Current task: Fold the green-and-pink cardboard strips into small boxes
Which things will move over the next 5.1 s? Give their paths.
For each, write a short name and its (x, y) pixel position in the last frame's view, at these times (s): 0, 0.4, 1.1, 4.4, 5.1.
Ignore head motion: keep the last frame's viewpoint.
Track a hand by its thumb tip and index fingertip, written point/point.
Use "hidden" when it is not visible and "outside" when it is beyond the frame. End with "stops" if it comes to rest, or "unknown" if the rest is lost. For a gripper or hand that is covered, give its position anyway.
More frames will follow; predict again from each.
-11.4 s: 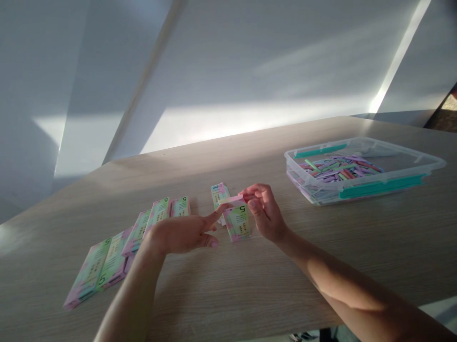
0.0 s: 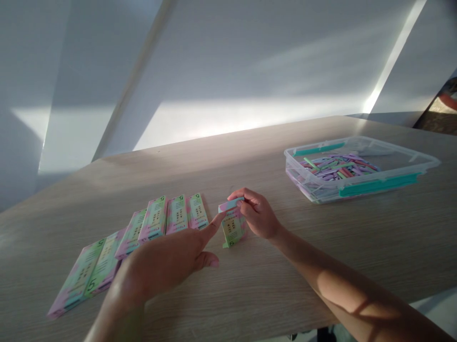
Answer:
left hand: (215, 256)/(221, 217) (207, 256)/(218, 218) (212, 250)/(216, 212) (228, 240)/(223, 219) (215, 236)/(213, 232)
right hand: (238, 204)/(230, 202) (241, 203)/(230, 203) (236, 206)/(232, 204) (241, 201)/(230, 197) (237, 222)/(227, 213)

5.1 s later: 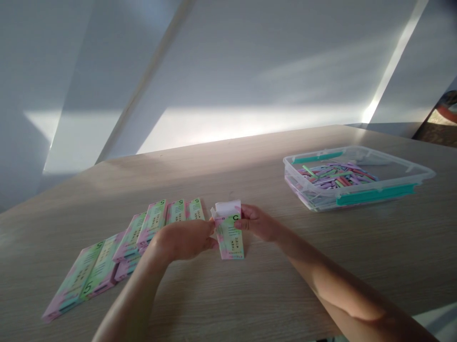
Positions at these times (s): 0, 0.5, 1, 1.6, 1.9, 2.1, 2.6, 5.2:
green-and-pink cardboard box: (230, 232) (232, 221) (234, 220) (232, 221) (231, 224) (231, 224) (233, 224) (238, 237)
right hand: (234, 227)/(225, 219) (236, 215)/(232, 211) (237, 213)/(234, 210) (235, 216)/(232, 207) (234, 220)/(234, 207) (238, 221)/(240, 205) (244, 214)/(239, 213) (239, 212)/(235, 213)

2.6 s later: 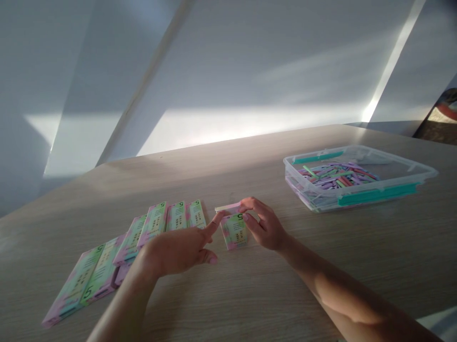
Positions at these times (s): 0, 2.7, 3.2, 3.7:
green-and-pink cardboard box: (233, 226) (239, 240) (221, 243) (227, 240)
left hand: (209, 256)/(224, 212) (208, 247)/(214, 211) (213, 253)/(230, 221) (215, 253)/(226, 218)
right hand: (245, 216)/(240, 215) (240, 214)/(236, 215) (226, 257)/(221, 249) (226, 247)/(222, 241)

